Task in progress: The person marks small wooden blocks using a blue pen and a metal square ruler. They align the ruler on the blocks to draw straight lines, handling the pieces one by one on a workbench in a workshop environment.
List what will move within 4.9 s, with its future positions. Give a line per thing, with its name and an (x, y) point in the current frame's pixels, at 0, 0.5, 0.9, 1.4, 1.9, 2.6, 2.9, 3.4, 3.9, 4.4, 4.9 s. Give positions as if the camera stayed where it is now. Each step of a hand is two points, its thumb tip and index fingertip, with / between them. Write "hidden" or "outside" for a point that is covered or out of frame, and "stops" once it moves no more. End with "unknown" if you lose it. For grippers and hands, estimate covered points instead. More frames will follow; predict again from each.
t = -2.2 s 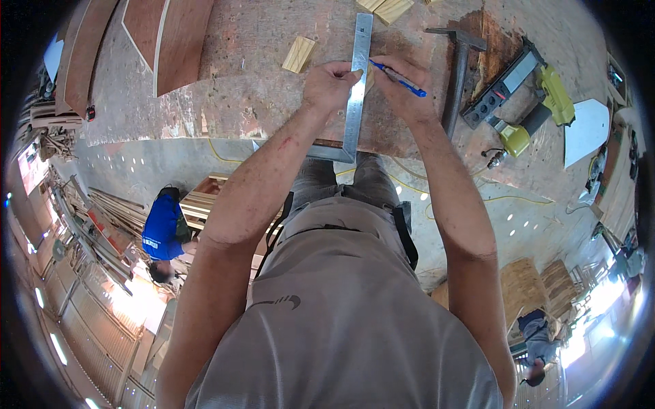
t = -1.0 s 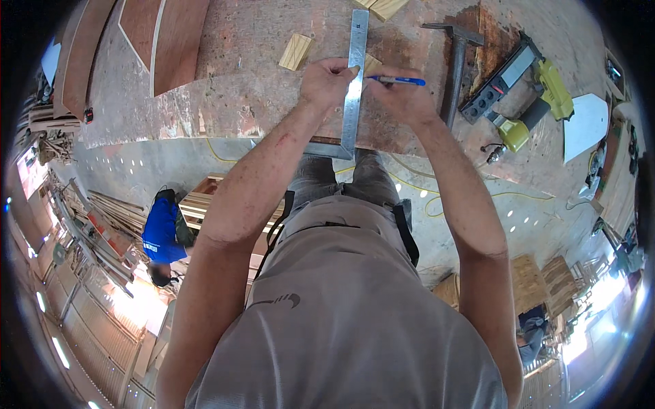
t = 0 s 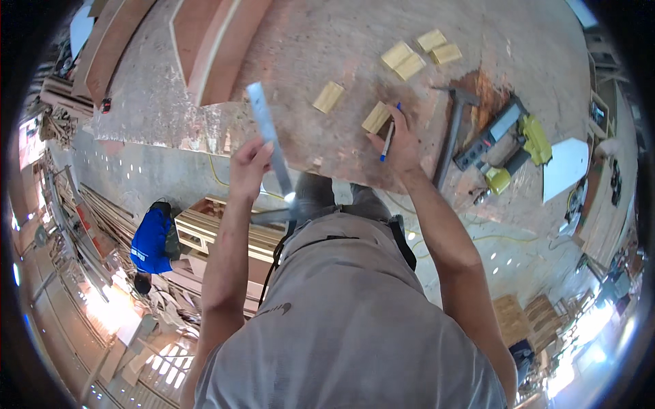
metal square ruler: (273, 151) (238, 164) (288, 128) (342, 125) stops
blue pen: (390, 134) (325, 92) (393, 72) (381, 132) (366, 134) (365, 133) (365, 133) (366, 132) (381, 109) (376, 106) (373, 106)
small wooden block: (377, 118) (303, 82) stops
small wooden block: (396, 55) (396, 55) (383, 61) (352, 108) stops
left hand: (269, 146)/(270, 141) (235, 161)/(239, 156) (285, 131)/(287, 122) (341, 115)/(340, 111) (339, 110)/(340, 106) stops
right hand: (373, 137)/(393, 106) (321, 98)/(331, 65) (383, 77)/(391, 49) (363, 124)/(375, 104) (354, 119)/(365, 105) (352, 117)/(363, 106) (352, 116)/(363, 105) (353, 117)/(361, 105) (362, 100)/(363, 94) (358, 101)/(358, 94) (354, 101)/(354, 94)

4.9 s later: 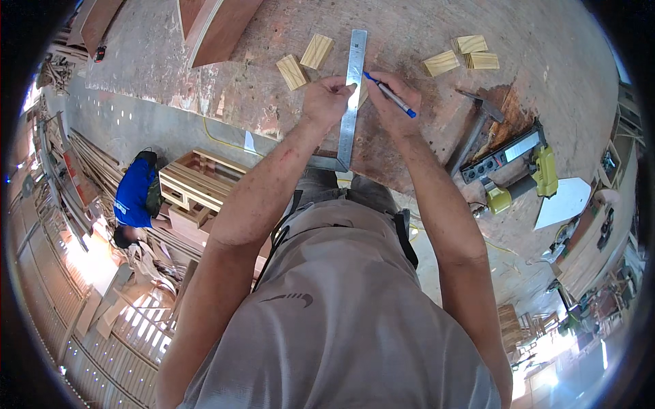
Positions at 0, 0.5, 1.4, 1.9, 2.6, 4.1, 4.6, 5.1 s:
metal square ruler: (351, 101) (350, 102) (351, 102) (329, 101) (265, 145) (371, 112) stops
blue pen: (391, 95) (390, 99) (390, 110) (388, 105) (454, 79) (406, 118) stops
small wooden block: (441, 63) (441, 63) (441, 63) (441, 63) (441, 65) (385, 98) stops
left hand: (353, 87)/(353, 86) (353, 87)/(353, 85) (355, 86)/(354, 85) (325, 91)/(327, 86) (261, 141)/(263, 133) (374, 97)/(375, 94) stops
right hand: (370, 85)/(372, 77) (370, 91)/(370, 84) (368, 110)/(368, 103) (366, 113)/(384, 79) (430, 74)/(458, 57) (392, 107)/(407, 93) stops

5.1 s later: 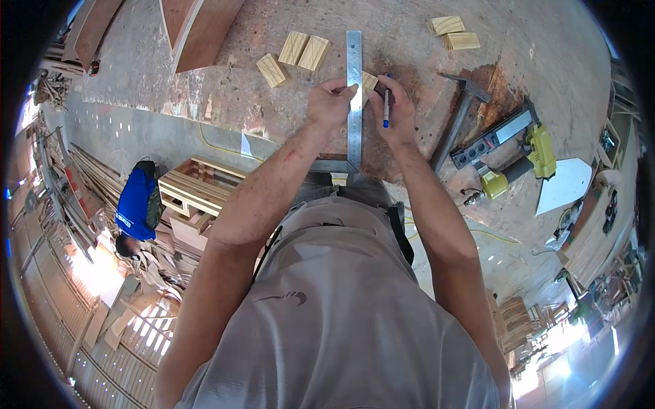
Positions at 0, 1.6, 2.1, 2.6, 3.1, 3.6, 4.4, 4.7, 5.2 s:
blue pen: (387, 103) (386, 104) (402, 94) (398, 92) (394, 89) (391, 97) (381, 140) (401, 123) (392, 93)
right hand: (372, 94)/(382, 80) (372, 93)/(381, 79) (380, 86)/(381, 80) (376, 87)/(377, 80) (375, 86)/(375, 77) (370, 92)/(370, 81) (372, 135)/(370, 128) (385, 110)/(383, 102) (374, 87)/(375, 79)

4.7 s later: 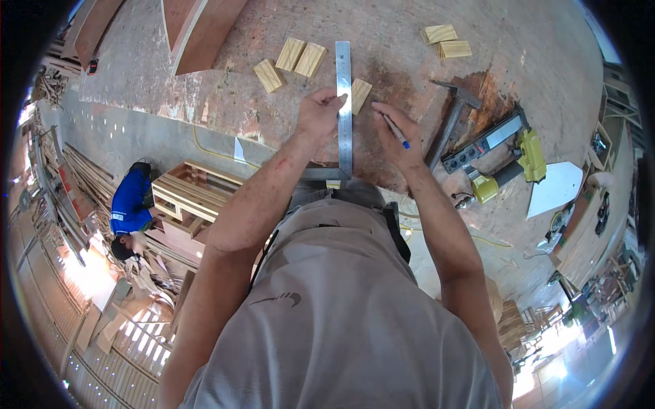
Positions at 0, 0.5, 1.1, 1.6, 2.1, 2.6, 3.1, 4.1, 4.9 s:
metal square ruler: (345, 110) (350, 109) (350, 109) (351, 109) (352, 110) (352, 110) (321, 107) (320, 121) (344, 114)
blue pen: (394, 129) (386, 100) (385, 96) (384, 96) (384, 96) (385, 121) (371, 101) (363, 112) (373, 110)
small wooden block: (358, 95) (358, 95) (358, 95) (358, 95) (358, 95) (358, 95) (354, 96) hidden (313, 51)
small wooden block: (440, 34) (440, 34) (440, 34) (440, 34) (440, 34) (440, 34) (440, 34) (344, 107) (352, 102)
left hand: (347, 97)/(348, 94) (349, 97)/(351, 94) (351, 95)/(351, 93) (351, 96)/(351, 94) (350, 95)/(349, 96) (351, 96)/(350, 96) (316, 98)/(317, 92) (319, 112)/(321, 105) (345, 102)/(347, 99)
right hand: (379, 116)/(378, 108) (369, 94)/(370, 86) (368, 93)/(368, 84) (367, 92)/(366, 83) (366, 93)/(365, 84) (370, 119)/(367, 111) (356, 109)/(364, 77) (355, 111)/(353, 87) (360, 102)/(367, 85)

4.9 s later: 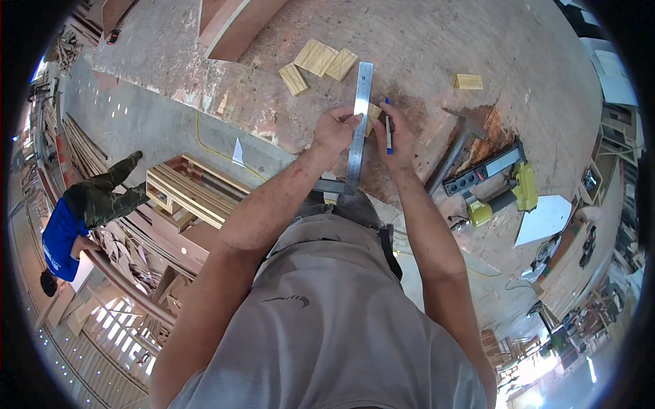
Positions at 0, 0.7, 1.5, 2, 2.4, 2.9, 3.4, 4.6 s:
metal square ruler: (358, 129) (359, 129) (358, 129) (357, 128) (357, 130) (358, 129) (357, 129) (259, 162)
blue pen: (388, 128) (387, 127) (387, 127) (405, 125) (395, 118) (394, 120) (393, 136) (374, 61)
small wooden block: (370, 118) (369, 117) (369, 116) (368, 116) (368, 116) (368, 116) (368, 116) (354, 51)
left hand: (361, 117)/(363, 115) (360, 116)/(362, 115) (359, 117)/(359, 114) (361, 115)/(361, 115) (361, 115)/(361, 115) (361, 115)/(362, 114) (359, 116)/(359, 116) (253, 154)/(256, 149)
right hand: (376, 119)/(386, 104) (374, 121)/(384, 107) (374, 119)/(384, 106) (390, 110)/(394, 101) (378, 111)/(376, 105) (377, 118)/(375, 112) (375, 135)/(373, 131) (355, 68)/(373, 42)

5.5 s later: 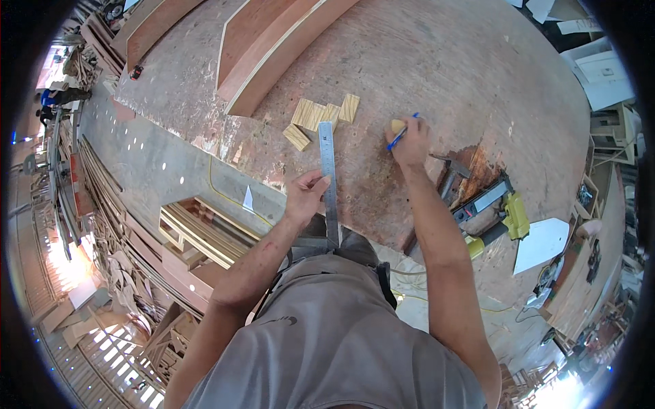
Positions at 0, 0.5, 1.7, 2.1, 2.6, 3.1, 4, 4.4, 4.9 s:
metal square ruler: (330, 186) (362, 184) (368, 180) stops
blue pen: (402, 133) (406, 205) (388, 191) (388, 191) (388, 192) (410, 185) (403, 175) stops
small wooden block: (399, 128) (381, 171) stops
left hand: (328, 180)/(331, 175) (365, 174)/(366, 173) (371, 168)/(370, 166) stops
right hand: (385, 138)/(402, 119) (394, 193)/(404, 185) (380, 180)/(387, 175) (380, 181)/(388, 174) (380, 180)/(388, 174) (397, 170)/(399, 163) (389, 168)/(392, 163) stops

